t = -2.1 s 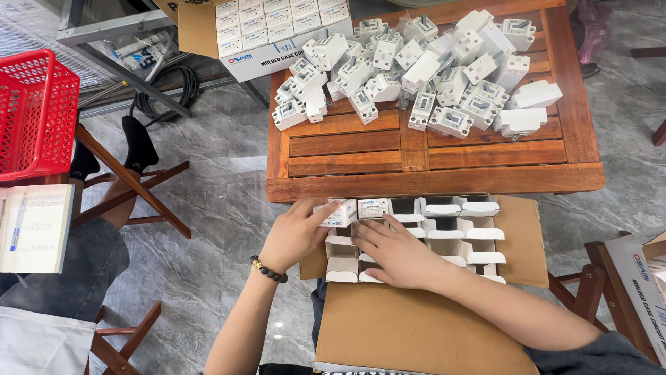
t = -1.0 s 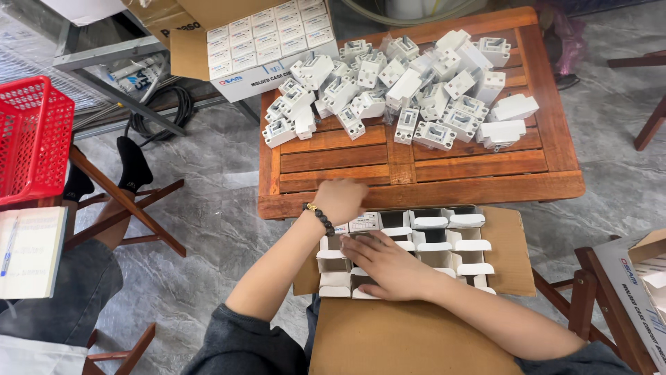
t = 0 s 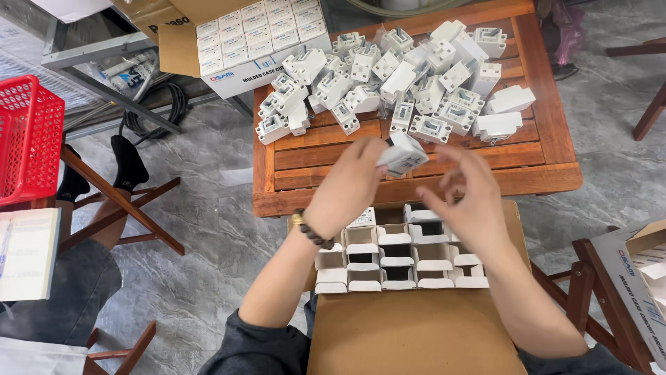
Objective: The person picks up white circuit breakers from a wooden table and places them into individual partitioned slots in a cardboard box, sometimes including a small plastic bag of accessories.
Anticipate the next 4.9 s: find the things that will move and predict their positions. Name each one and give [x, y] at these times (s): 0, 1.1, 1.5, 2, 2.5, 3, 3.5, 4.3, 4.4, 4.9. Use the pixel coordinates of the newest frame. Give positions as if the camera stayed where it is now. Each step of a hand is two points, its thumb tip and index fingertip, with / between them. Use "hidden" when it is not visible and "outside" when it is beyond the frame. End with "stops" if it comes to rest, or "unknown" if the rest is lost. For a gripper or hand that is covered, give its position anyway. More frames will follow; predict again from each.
small white product box: [402, 154] [399, 183] stops
white circuit breaker: [430, 128] [426, 129] [444, 117] [393, 125] [398, 131] [387, 127] [387, 130] [392, 129] [388, 131] [402, 132]
left hand: [384, 165]/[385, 147] [400, 151]/[396, 122] [381, 130]/[386, 121] [362, 106]/[388, 94] [366, 117]/[393, 115] [394, 121]/[374, 116] [354, 122]/[383, 118] [410, 128]/[386, 118] [411, 126]/[381, 119] [368, 124]/[395, 120]
right hand: [419, 192]/[437, 148] [425, 145]/[432, 120] [437, 137]/[451, 102] [388, 142]/[390, 107] [392, 122]/[401, 115] [435, 117]/[396, 89] [394, 122]/[378, 112] [438, 119]/[386, 117] [435, 125]/[380, 118] [382, 136]/[393, 119]

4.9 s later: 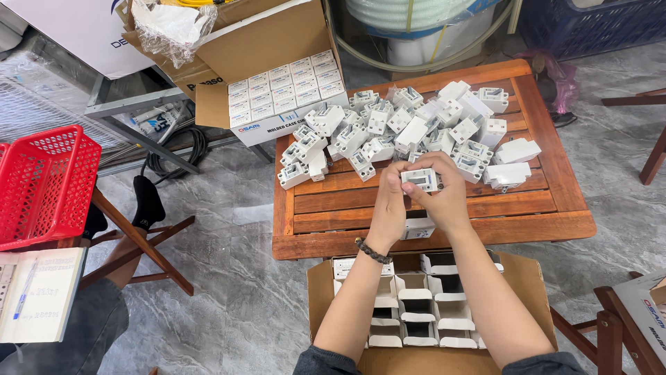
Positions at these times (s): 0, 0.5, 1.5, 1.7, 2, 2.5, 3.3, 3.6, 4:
small white product box: [418, 226] [418, 226] [418, 226] [418, 226] [418, 226] [416, 228] [407, 233] stops
white circuit breaker: [419, 180] [418, 183] [416, 177] [420, 172] [400, 167] [425, 199] [400, 216] stops
left hand: [388, 173]/[411, 168] [393, 174]/[416, 170] [412, 181]/[411, 164] [408, 190]/[406, 155] [394, 179]/[385, 150] [416, 207]/[409, 181] [396, 226]/[391, 195] [397, 229]/[401, 205] [391, 227]/[398, 212]
right hand: [400, 183]/[409, 168] [434, 166]/[415, 170] [456, 161]/[413, 161] [468, 153]/[423, 145] [454, 169]/[448, 168] [417, 225]/[416, 216] [411, 250]/[427, 234] [409, 251]/[425, 232] [406, 250]/[424, 232]

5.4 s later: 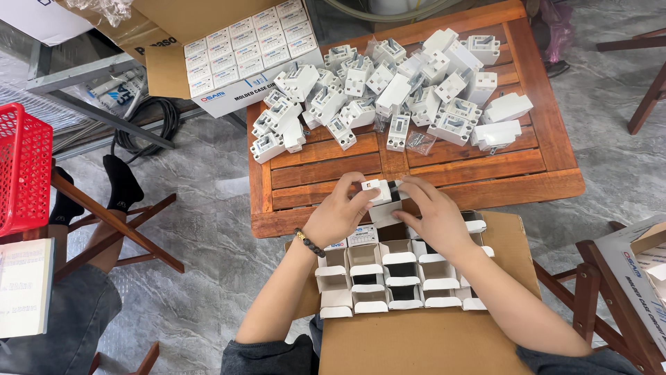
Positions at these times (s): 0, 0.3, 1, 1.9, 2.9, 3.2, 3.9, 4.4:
small plastic bag of screws: [419, 142] [419, 142] [419, 142] [426, 153] [396, 158] [392, 164] [398, 168] [395, 173]
left hand: [368, 203]/[375, 195] [373, 206]/[377, 199] [346, 204]/[350, 182] [382, 191]/[387, 173] [385, 161]/[402, 173] [380, 164]/[382, 156] [401, 186]/[398, 169] [395, 185]/[393, 173]
right hand: [397, 212]/[399, 188] [398, 211]/[399, 194] [430, 200]/[425, 182] [426, 150]/[423, 149] [397, 170]/[399, 178] [384, 183]/[380, 170] [410, 165]/[412, 157] [396, 185]/[394, 171]

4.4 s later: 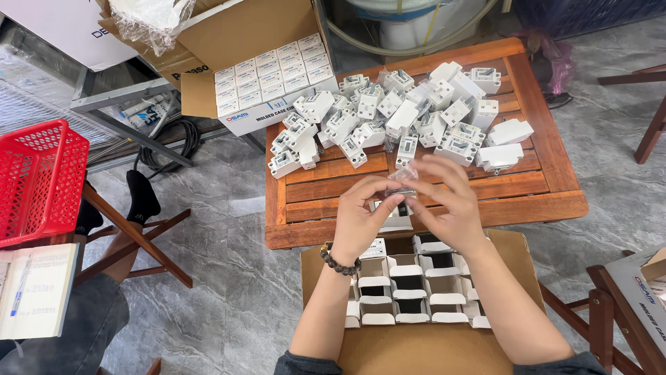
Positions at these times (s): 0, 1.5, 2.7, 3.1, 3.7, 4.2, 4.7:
small plastic bag of screws: [404, 184] [402, 188] [403, 206] [403, 206] hidden hidden hidden
left hand: [404, 195]/[402, 184] [388, 189]/[394, 182] [362, 198]/[372, 190] [377, 207]/[377, 196] [394, 238]/[387, 213] [389, 210]/[392, 197] [390, 198]/[391, 198]
right hand: [405, 196]/[403, 182] [408, 195]/[411, 174] [430, 191]/[423, 184] [407, 205]/[407, 189] [408, 232]/[406, 207] [404, 204]/[400, 191] [404, 198]/[401, 192]

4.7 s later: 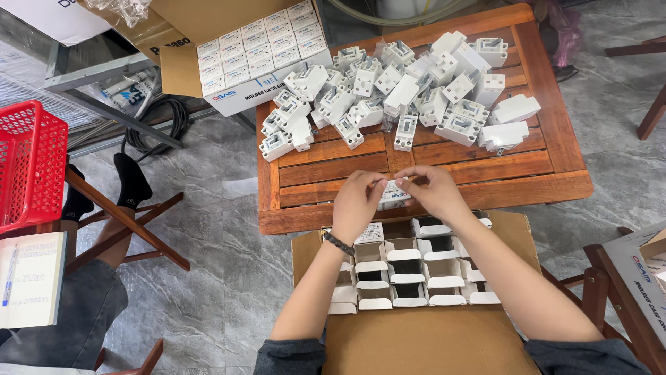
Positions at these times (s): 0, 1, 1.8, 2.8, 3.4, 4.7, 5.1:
small white product box: [393, 194] [397, 192] [396, 205] [395, 201] [382, 222] [403, 229] [396, 234]
small white product box: [430, 226] [430, 226] [430, 226] [430, 226] [428, 229] [430, 223] [403, 199]
left hand: [384, 181]/[386, 180] [386, 179]/[386, 180] [390, 203]/[387, 200] [392, 213]/[391, 189] [365, 232]/[364, 204] [419, 237]/[418, 195] [389, 206]/[388, 176]
right hand: [399, 181]/[396, 175] [397, 180]/[397, 174] [400, 204]/[404, 200] [405, 191]/[401, 184] [420, 238]/[419, 233] [429, 229]/[419, 215] [425, 202]/[418, 169]

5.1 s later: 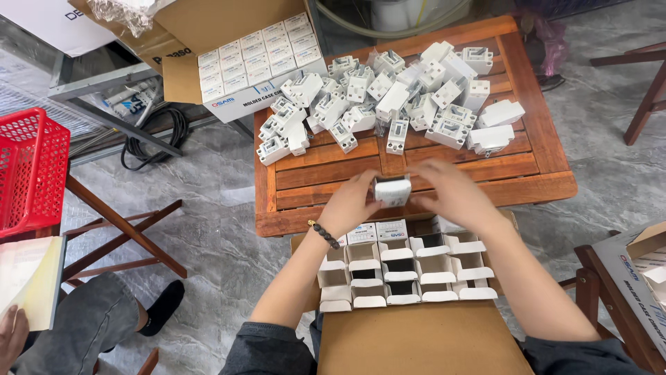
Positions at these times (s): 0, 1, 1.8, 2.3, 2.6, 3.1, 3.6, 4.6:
white circuit breaker: [328, 110] [330, 104] [379, 142] [408, 149] [411, 160] [414, 162] [393, 175] [412, 169]
left hand: [383, 206]/[382, 177] [336, 119]/[320, 107] [402, 162]/[361, 117] [414, 183]/[383, 125] [421, 190]/[414, 144] [420, 189]/[421, 172] [371, 154]/[368, 125] [427, 201]/[418, 163]
right hand: [417, 201]/[410, 169] [430, 106]/[443, 79] [410, 141]/[395, 133] [429, 143]/[411, 139] [436, 146]/[409, 125] [435, 149]/[411, 133] [413, 170]/[391, 146] [432, 155]/[407, 150]

